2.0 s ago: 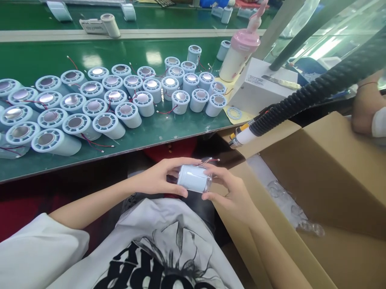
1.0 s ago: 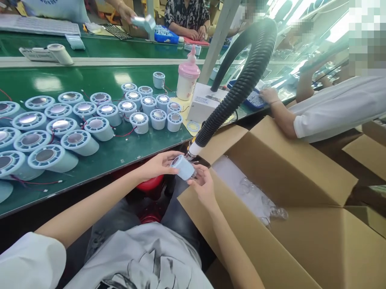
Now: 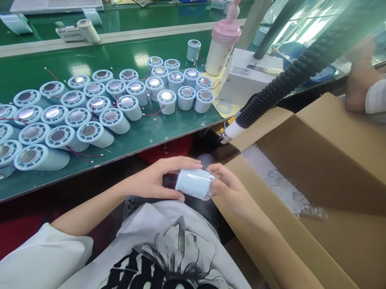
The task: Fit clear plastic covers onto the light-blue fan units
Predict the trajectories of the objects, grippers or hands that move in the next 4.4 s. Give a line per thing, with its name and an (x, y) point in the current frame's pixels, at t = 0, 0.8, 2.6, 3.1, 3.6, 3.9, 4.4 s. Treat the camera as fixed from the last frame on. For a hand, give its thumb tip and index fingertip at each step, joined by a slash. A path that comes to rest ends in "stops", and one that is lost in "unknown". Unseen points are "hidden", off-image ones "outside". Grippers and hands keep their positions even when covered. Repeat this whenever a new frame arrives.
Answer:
light-blue fan unit: (194, 183) (196, 182) (126, 40) (131, 41) stops
clear plastic cover: (202, 185) (203, 184) (128, 46) (133, 47) stops
light-blue fan unit: (155, 63) (155, 63) (155, 63) (138, 54) (75, 16) (159, 164) (172, 180)
clear plastic cover: hidden hidden hidden hidden (247, 176) (186, 176) (192, 173)
left hand: (182, 201)/(202, 167) (188, 198)/(202, 169) (133, 56)/(126, 49) unknown
right hand: (212, 178)/(207, 175) (218, 167)/(196, 186) unknown

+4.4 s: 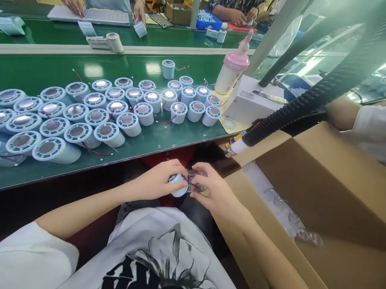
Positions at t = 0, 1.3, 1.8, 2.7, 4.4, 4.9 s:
light-blue fan unit: (178, 185) (187, 187) (187, 191) (187, 192) hidden (181, 67)
clear plastic cover: (197, 181) (197, 190) (197, 194) (196, 195) hidden (181, 70)
left hand: (188, 183)/(189, 182) (180, 206)/(194, 169) (175, 211)/(194, 173) (176, 208)/(193, 178) unknown
right hand: (194, 190)/(191, 189) (195, 203)/(198, 180) (199, 193)/(197, 180) (200, 172)/(189, 203) unknown

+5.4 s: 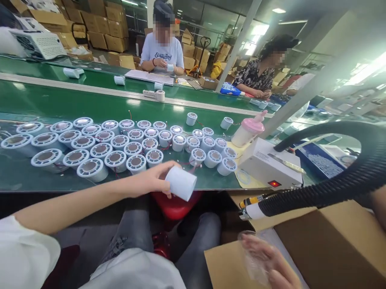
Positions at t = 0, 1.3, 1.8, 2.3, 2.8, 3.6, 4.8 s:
light-blue fan unit: (181, 183) (191, 224) (198, 225) (230, 215) (210, 234) (205, 248) (209, 245)
clear plastic cover: (255, 257) (203, 231) (209, 233) (243, 226) (226, 245) (217, 258) (217, 252)
left hand: (173, 189)/(183, 175) (191, 238)/(199, 211) (195, 244)/(207, 207) (239, 220)/(240, 204) (205, 254)/(225, 222) (194, 271)/(220, 233) (202, 262)/(215, 225)
right hand: (253, 263)/(238, 241) (200, 247)/(200, 227) (202, 252)/(212, 228) (231, 233)/(246, 225) (218, 264)/(229, 237) (225, 257)/(222, 245) (213, 280)/(221, 253)

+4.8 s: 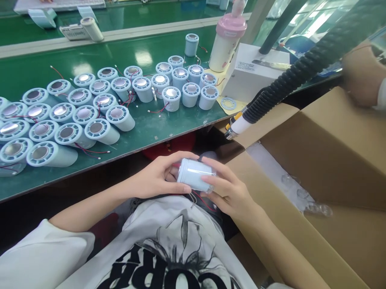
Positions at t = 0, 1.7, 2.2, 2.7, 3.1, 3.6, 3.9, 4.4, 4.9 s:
light-blue fan unit: (195, 175) (166, 39) stops
clear plastic cover: (203, 177) (166, 43) stops
light-blue fan unit: (171, 98) (171, 98) (171, 98) (156, 113) (174, 174) (186, 173) (184, 169) (188, 177) (188, 178)
clear plastic cover: hidden hidden hidden (250, 172) (196, 165) (194, 175) (194, 170) (197, 177) (197, 179)
light-blue fan unit: (143, 88) (136, 89) (141, 95) (146, 101) stops
left hand: (189, 189)/(198, 158) (145, 82)/(131, 78) (152, 106)/(170, 94) (154, 90)/(160, 103) (182, 171)/(185, 170) (186, 191)/(196, 161) (182, 176)/(188, 153) (182, 196)/(194, 160) (181, 196)/(194, 161)

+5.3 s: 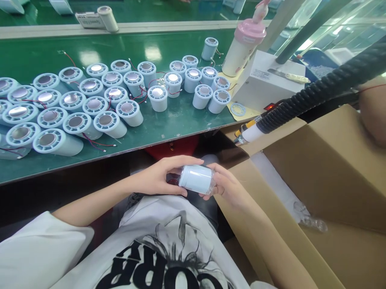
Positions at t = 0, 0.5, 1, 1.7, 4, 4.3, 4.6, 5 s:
light-blue fan unit: (196, 178) (220, 158) (225, 149) (219, 177) (176, 36) stops
clear plastic cover: (205, 181) (226, 164) (232, 154) (232, 181) (176, 40) stops
light-blue fan unit: (158, 97) (158, 97) (158, 97) (158, 97) (156, 100) (170, 113) (176, 173) (177, 181)
left hand: (186, 196)/(203, 162) (218, 159)/(224, 141) (223, 150)/(228, 135) (200, 192)/(227, 170) (172, 101)/(147, 104) (167, 119)/(168, 95) (178, 138)/(188, 154) (193, 170)/(194, 150)
right hand: (210, 173)/(205, 173) (230, 157)/(218, 158) (234, 146)/(219, 149) (231, 161)/(217, 186) unknown

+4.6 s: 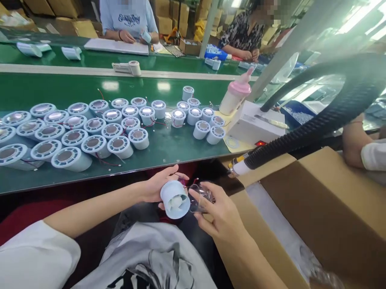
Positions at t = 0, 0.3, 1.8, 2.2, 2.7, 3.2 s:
light-blue fan unit: (175, 198) (175, 207) (190, 196) (191, 201) (192, 205) (190, 205)
clear plastic cover: (201, 199) (194, 199) (200, 199) (199, 205) (201, 208) (199, 208)
left hand: (180, 165)/(188, 180) (191, 197)/(194, 177) (188, 210)/(197, 184) (185, 220)/(200, 185) (182, 225)/(200, 188) (180, 225)/(199, 189)
right hand: (199, 211)/(189, 191) (191, 209)/(184, 192) (201, 206)/(201, 199) (200, 221)/(203, 198) (202, 220)/(203, 197) (205, 204)/(202, 198)

